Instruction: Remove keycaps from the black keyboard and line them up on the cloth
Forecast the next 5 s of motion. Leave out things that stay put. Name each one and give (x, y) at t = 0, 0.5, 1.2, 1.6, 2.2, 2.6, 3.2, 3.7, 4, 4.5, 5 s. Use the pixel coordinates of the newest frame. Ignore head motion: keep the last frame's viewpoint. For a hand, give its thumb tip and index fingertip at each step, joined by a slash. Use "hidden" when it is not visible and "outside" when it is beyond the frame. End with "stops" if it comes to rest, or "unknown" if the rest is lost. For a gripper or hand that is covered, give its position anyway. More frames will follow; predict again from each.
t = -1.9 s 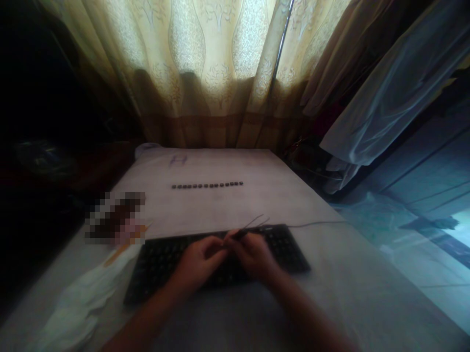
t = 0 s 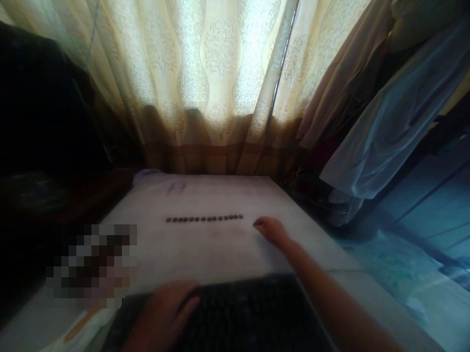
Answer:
wire keycap puller: hidden hidden hidden hidden hidden hidden (309, 259) (281, 260) (277, 262) (263, 266) (269, 265)
black keycap: (255, 225) (247, 215) stops
left hand: (193, 299)/(198, 288) (192, 302)/(197, 289) (192, 300)/(197, 288) (193, 298)/(197, 288) (197, 298)/(199, 285) (197, 301)/(199, 286) (216, 348)/(214, 289) outside/(221, 296) unknown
right hand: (256, 225)/(254, 225) (249, 216)/(248, 215) (249, 216)/(246, 212) (256, 224)/(252, 221) (239, 303)/(231, 298) (243, 297)/(241, 299) (288, 265)/(292, 263) (272, 270)/(271, 272) (269, 274)/(266, 273) (264, 277)/(262, 280) (265, 274)/(265, 279)

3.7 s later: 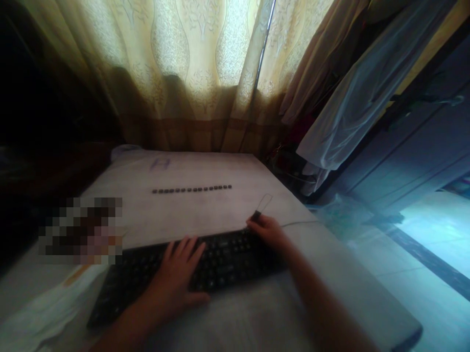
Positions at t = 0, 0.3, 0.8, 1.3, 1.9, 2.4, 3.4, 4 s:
wire keycap puller: (256, 215) (253, 217) (242, 221) (247, 220) (256, 217) (227, 233) hidden hidden
black keycap: hidden hidden hidden hidden (238, 230) (209, 249) (203, 248) (202, 244)
right hand: (248, 223)/(248, 225) (246, 226)/(244, 226) (242, 229)/(241, 232) (243, 227)/(243, 231) (244, 225)/(243, 230) (215, 244)/(213, 249) (222, 249)/(212, 247) (207, 247)/(201, 247)

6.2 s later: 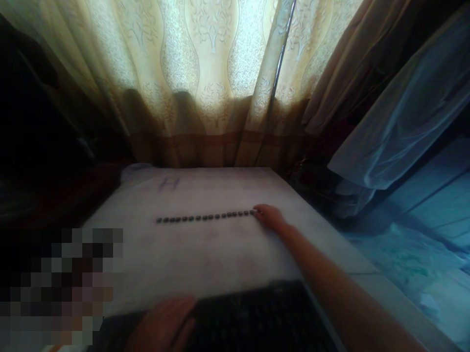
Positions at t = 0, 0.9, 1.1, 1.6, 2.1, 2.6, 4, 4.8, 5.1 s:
black keyboard: (217, 328) (217, 328) (217, 328) (217, 335) outside outside stops
wire keycap puller: hidden hidden hidden hidden (251, 308) (204, 290) (165, 313) (163, 321) (160, 324)
left hand: (191, 325)/(196, 303) (169, 348)/(178, 316) outside/(121, 333) outside/(92, 344) outside/(143, 327) (145, 308)/(157, 292) (142, 318)/(157, 304) (146, 321)/(158, 302) (147, 320)/(158, 303)
right hand: (256, 213)/(253, 209) (252, 307)/(233, 291) (245, 325)/(229, 316) (257, 315)/(248, 320) (235, 338)/(241, 310) (179, 322)/(194, 299) (152, 338)/(148, 339) (149, 342)/(142, 349) (148, 348)/outside

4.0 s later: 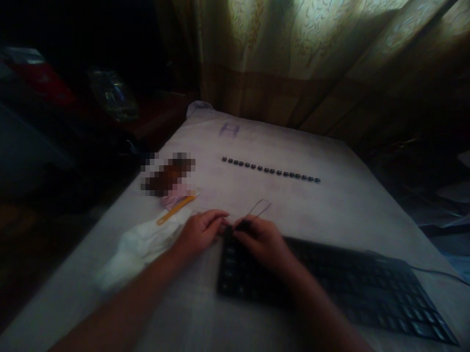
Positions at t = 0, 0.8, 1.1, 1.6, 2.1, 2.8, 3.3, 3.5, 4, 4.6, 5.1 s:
wire keycap puller: (245, 222) (243, 227) (240, 227) (253, 231) (246, 227) (255, 234) (248, 232) (247, 233) (250, 228) (250, 231) (253, 225)
left hand: (222, 220)/(229, 216) (225, 222)/(229, 215) (225, 223)/(228, 216) (225, 224)/(229, 217) (225, 224)/(229, 217) (223, 231)/(232, 228) (222, 232)/(232, 230) (222, 233)/(232, 230) (223, 232)/(232, 231) (223, 230)/(232, 228) (179, 264)/(192, 250)
right hand: (235, 233)/(232, 232) (233, 235)/(227, 236) (232, 237)/(226, 239) (237, 237)/(233, 236) (233, 238)/(227, 238) (239, 237)/(236, 236) (235, 237)/(231, 237) (234, 238)/(228, 238) (238, 233)/(236, 233) (241, 228)/(232, 224) (245, 225)/(234, 216)

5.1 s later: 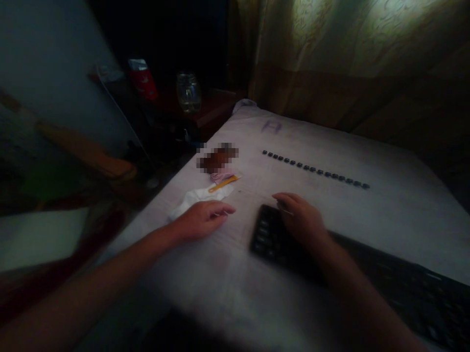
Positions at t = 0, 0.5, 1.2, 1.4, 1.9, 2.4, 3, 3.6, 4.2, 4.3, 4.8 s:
wire keycap puller: (288, 207) (302, 205) (294, 201) (288, 204) (278, 207) (301, 200) (307, 193) (315, 190) (332, 190) (334, 190) (345, 189)
black keycap: hidden hidden hidden hidden hidden hidden (288, 196) (265, 177) (273, 158) (270, 157) (270, 161)
left hand: (227, 218)/(236, 212) (235, 228)/(243, 219) (258, 259)/(268, 203) (254, 261)/(265, 204) (255, 259)/(263, 205) (255, 259)/(267, 204) (276, 212)/(278, 198) (271, 184)/(269, 184) (270, 162)/(268, 163) (267, 163)/(265, 165) (261, 162)/(263, 161)
right hand: (281, 206)/(270, 198) (292, 203)/(285, 199) (280, 208)/(279, 205) (278, 211)/(274, 209) (274, 214)/(268, 211) (285, 204)/(282, 205) (292, 195)/(290, 195) (308, 190)/(302, 187) (327, 191)/(319, 188) (330, 191)/(322, 188) (338, 191)/(330, 188)

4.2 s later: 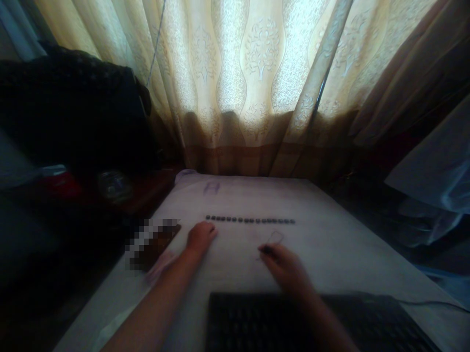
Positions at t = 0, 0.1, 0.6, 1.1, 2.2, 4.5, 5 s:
wire keycap puller: (267, 249) (268, 248) (275, 245) (278, 246) (276, 245) hidden (230, 273)
left hand: (216, 230)/(215, 231) (213, 232)/(212, 233) (207, 233)/(210, 230) (211, 234)/(211, 234) (209, 228)/(206, 228) (206, 259)/(212, 263) (200, 254)/(206, 259)
right hand: (263, 253)/(258, 250) (265, 252)/(260, 249) (270, 250)/(266, 246) stops

